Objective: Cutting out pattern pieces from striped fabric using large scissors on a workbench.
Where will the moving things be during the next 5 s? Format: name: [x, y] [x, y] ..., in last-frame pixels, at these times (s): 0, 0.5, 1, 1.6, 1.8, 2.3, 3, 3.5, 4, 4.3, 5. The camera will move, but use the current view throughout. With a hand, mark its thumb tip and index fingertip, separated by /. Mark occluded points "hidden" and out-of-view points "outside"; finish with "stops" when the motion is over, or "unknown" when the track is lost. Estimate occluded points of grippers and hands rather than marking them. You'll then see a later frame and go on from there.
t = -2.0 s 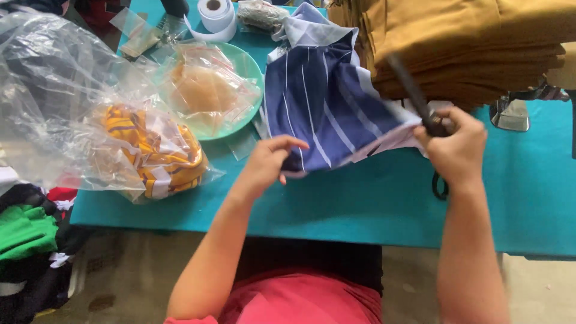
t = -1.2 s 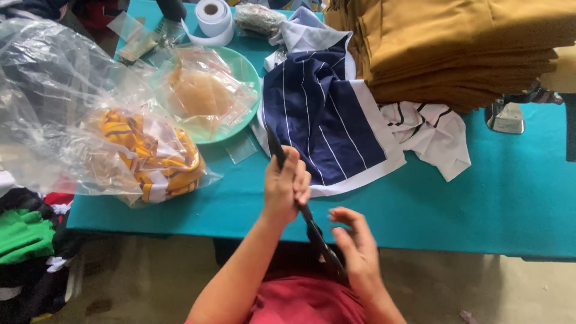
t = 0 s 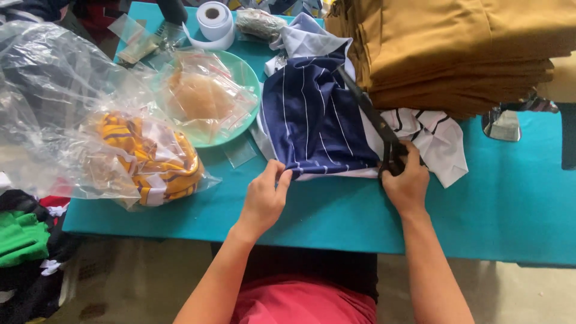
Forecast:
large black scissors: [383, 131] [401, 127] [371, 136] [367, 135] [393, 124] [366, 229] [330, 251] [317, 242] stops
navy fabric with white stripes: [315, 110] [320, 112] [325, 116] [324, 116] [325, 115] [321, 115] [323, 118] [318, 119] stops
left hand: [289, 173]/[285, 179] [311, 186]/[315, 173] [307, 192]/[319, 186] [312, 190]/[318, 181] [309, 188]/[322, 182] [310, 174]/[310, 151] [313, 193]/[311, 159] [310, 200]/[310, 160] [310, 205]/[310, 161] [309, 207]/[310, 161] [307, 180]/[313, 163]
right hand: [384, 161]/[402, 140] [393, 155]/[421, 139] [374, 167]/[393, 150] [368, 166]/[389, 146] [382, 157]/[409, 140] [385, 275]/[359, 240] [344, 308]/[323, 271] [317, 298]/[309, 262] [308, 303]/[311, 262] [311, 301]/[312, 261] [311, 300]/[312, 261]

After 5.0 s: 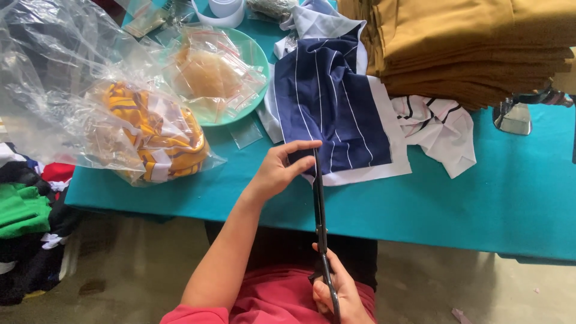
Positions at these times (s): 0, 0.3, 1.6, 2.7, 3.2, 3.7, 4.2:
large black scissors: [320, 228] [319, 227] [319, 221] [389, 116] [460, 64] [349, 172] [350, 199]
left hand: [315, 160]/[321, 145] [314, 172]/[317, 138] [317, 188]/[317, 136] [303, 167]/[310, 131] [331, 158]/[338, 125] [317, 155]/[307, 114] [306, 136]/[320, 132]
right hand: [313, 281]/[314, 244] [313, 281]/[313, 245] [307, 271]/[311, 236] [385, 161]/[405, 132] [436, 111]/[470, 82] [352, 222]/[348, 186] [381, 252]/[353, 214]

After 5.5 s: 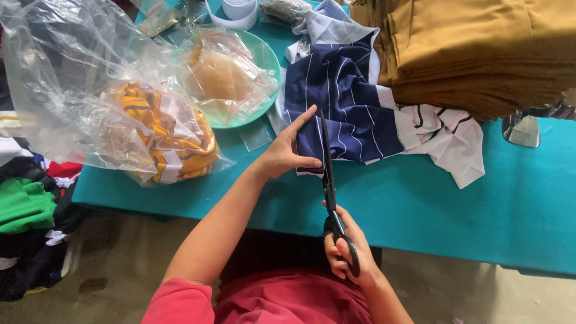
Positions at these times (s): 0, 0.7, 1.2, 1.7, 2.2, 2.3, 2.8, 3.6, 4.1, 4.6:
left hand: [322, 164]/[317, 107] [316, 134]/[316, 110] [316, 142]/[315, 111] [318, 157]/[315, 107] [317, 156]/[316, 106] [315, 144]/[318, 110] [317, 156]/[314, 104] [314, 143]/[315, 105] [314, 150]/[312, 103] [316, 159]/[311, 103]
right hand: [339, 241]/[322, 204] [331, 246]/[328, 206] [333, 245]/[326, 206] [332, 244]/[325, 202] [322, 243]/[327, 205] [322, 244]/[327, 206] [331, 244]/[324, 201] [317, 236]/[323, 199] [323, 241]/[323, 201] [322, 238]/[320, 195]

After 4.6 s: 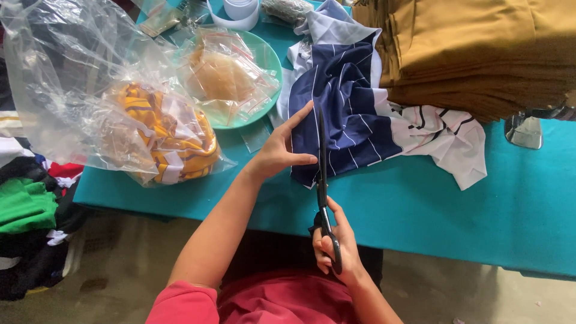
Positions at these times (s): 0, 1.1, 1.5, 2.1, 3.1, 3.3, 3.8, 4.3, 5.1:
large black scissors: [322, 184] [320, 191] [321, 189] [321, 187] [319, 191] [321, 188] [321, 184] [320, 184] [342, 193]
left hand: [318, 160]/[313, 104] [311, 140]/[311, 105] [315, 156]/[315, 104] [315, 159]/[311, 102] [312, 149]/[312, 104] [314, 157]/[311, 102] [316, 156]/[307, 99] [316, 155]/[305, 99] [282, 115]/[277, 95]
right hand: [323, 240]/[321, 196] [314, 242]/[322, 205] [317, 243]/[321, 203] [312, 242]/[321, 200] [310, 247]/[321, 206] [319, 246]/[320, 202] [319, 242]/[320, 196] [308, 239]/[322, 197] [345, 252]/[353, 204]

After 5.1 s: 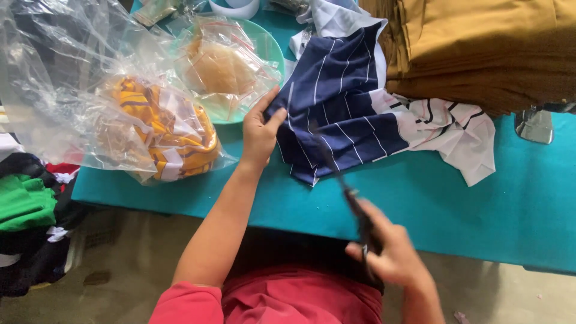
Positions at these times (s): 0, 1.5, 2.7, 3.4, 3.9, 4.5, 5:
large black scissors: [347, 190] [420, 99] [412, 98] [408, 99] [408, 102] [392, 108] [395, 113]
navy fabric with white stripes: [337, 95] [349, 109] hidden [344, 86] [337, 92] stops
left hand: [284, 109]/[279, 88] [312, 131]/[319, 112] unknown
right hand: [349, 250]/[357, 201] [401, 138]/[430, 113] [395, 131]/[422, 109] [395, 135]/[422, 110] [391, 139]/[419, 113] [382, 145]/[407, 118] [382, 146]/[410, 118]

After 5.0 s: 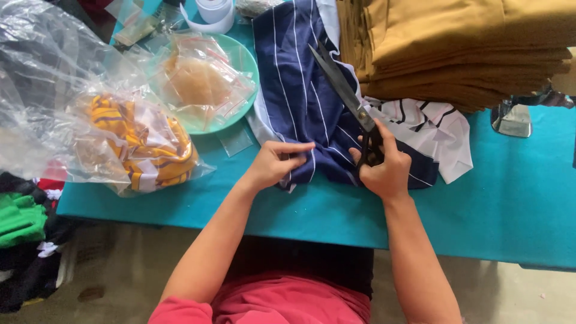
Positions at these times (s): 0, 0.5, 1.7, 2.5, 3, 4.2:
large black scissors: [361, 114] [365, 109] [380, 112] [334, 200] [319, 217] [306, 191]
left hand: [305, 160]/[311, 146] [310, 148]/[319, 143] [300, 143]/[307, 110] [293, 135]/[301, 114] [296, 144]/[304, 115] [298, 155]/[302, 108]
right hand: [352, 147]/[374, 119] [363, 141]/[383, 117] [355, 150]/[387, 123] [335, 245]/[328, 211] [320, 265]/[314, 231] [293, 236]/[299, 210]

